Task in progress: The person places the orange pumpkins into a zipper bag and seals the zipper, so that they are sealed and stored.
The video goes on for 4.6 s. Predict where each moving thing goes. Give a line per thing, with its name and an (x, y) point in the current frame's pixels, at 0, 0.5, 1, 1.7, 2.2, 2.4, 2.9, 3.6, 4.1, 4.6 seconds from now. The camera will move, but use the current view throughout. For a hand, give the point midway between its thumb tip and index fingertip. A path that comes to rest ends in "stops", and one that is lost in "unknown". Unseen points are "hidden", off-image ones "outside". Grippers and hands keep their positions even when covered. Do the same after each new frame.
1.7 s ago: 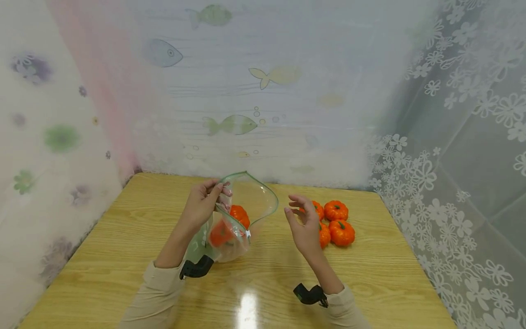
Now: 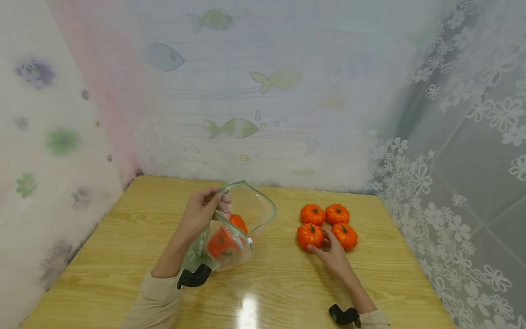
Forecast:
small orange pumpkin: (310, 237) (306, 235) (303, 235) (301, 233) (300, 233) (299, 233) (299, 231) (296, 232) (289, 232) (283, 226)
right hand: (312, 235) (309, 233) (302, 231) (300, 229) (299, 231) (298, 231) (298, 230) (296, 230) (290, 229) (284, 222)

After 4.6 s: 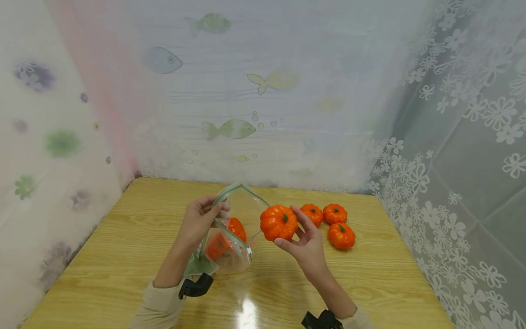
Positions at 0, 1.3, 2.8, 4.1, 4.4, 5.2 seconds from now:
small orange pumpkin: (279, 223) (254, 217) (247, 235) (247, 233) stops
left hand: (223, 202) (226, 204) (228, 208) (231, 202) (232, 202) (230, 193)
right hand: (281, 222) (255, 214) (246, 231) (244, 230) (244, 230) (249, 221)

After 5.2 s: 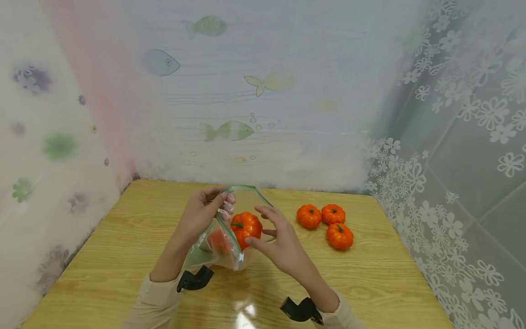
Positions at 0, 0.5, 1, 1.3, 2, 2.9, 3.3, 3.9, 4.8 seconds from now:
clear zipper bag with green seal: (228, 231) (233, 222) (232, 218) (234, 220) (238, 218) (236, 219) (234, 220) (234, 219) (232, 224)
small orange pumpkin: (339, 236) (339, 236) (339, 236) (339, 236) (340, 235) (339, 236) (339, 236) (336, 236) (315, 237)
left hand: (228, 194) (223, 188) (220, 184) (221, 185) (223, 181) (224, 183) stops
right hand: (247, 222) (279, 208) (304, 216) (320, 220) (337, 232) (336, 233) (335, 233) (334, 234) (315, 235)

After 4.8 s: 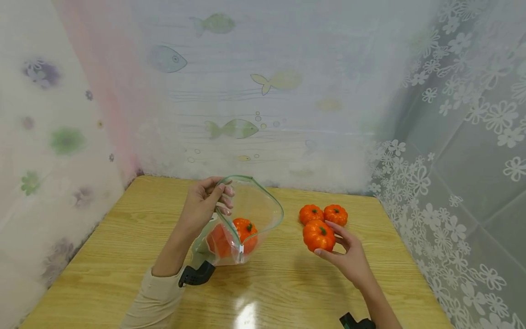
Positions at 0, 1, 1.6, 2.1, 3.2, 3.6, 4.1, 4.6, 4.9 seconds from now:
clear zipper bag with green seal: (236, 221) (234, 225) (226, 232) (225, 231) (227, 230) (227, 229) (225, 224) (230, 218) (230, 218)
small orange pumpkin: (319, 237) (287, 226) (253, 219) (252, 215) (252, 206) (249, 201) (240, 201) (227, 202) (227, 203)
left hand: (227, 184) (228, 188) (228, 190) (229, 189) (234, 190) (232, 188) (224, 184) (217, 179) (217, 180)
right hand: (318, 234) (289, 227) (255, 218) (250, 213) (247, 205) (243, 201) (246, 200) (297, 199) (310, 211)

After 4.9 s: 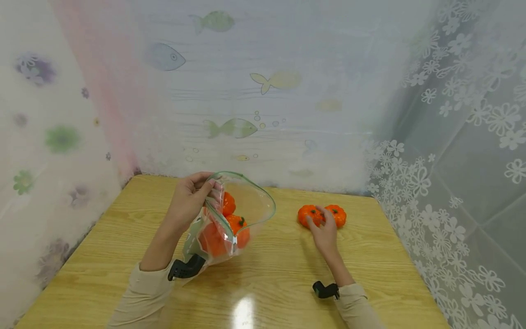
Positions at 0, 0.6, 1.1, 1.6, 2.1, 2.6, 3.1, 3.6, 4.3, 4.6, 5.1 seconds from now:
clear zipper bag with green seal: (228, 218) (226, 221) (227, 221) (226, 221) (226, 222) (227, 222) (224, 221) (224, 221) (224, 225) (220, 227) (220, 227)
small orange pumpkin: (309, 216) (310, 217) (311, 217) (309, 216) (303, 215) (298, 214) (290, 212) (281, 213) (251, 206) (242, 204) (239, 203)
right hand: (308, 211) (311, 216) (311, 215) (308, 213) (302, 213) (297, 212) (294, 213) (285, 215) (250, 207) (238, 203) (231, 202)

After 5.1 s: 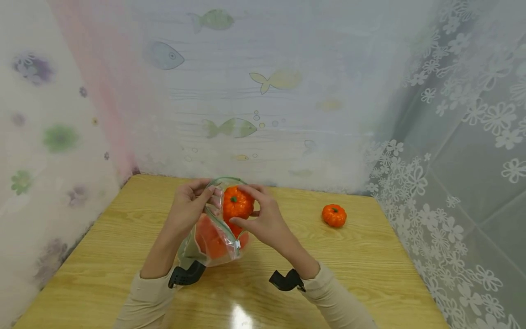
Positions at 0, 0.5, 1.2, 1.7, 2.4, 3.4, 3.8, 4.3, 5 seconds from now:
small orange pumpkin: (238, 203) (235, 203) (218, 211) (219, 211) (220, 214) stops
small orange pumpkin: (334, 216) (334, 216) (334, 216) (334, 216) (334, 216) (332, 217) (330, 217) (319, 212) (300, 219)
right hand: (230, 201) (229, 201) (255, 195) (303, 201) (342, 214) (331, 214) (329, 213) (317, 209) (300, 219)

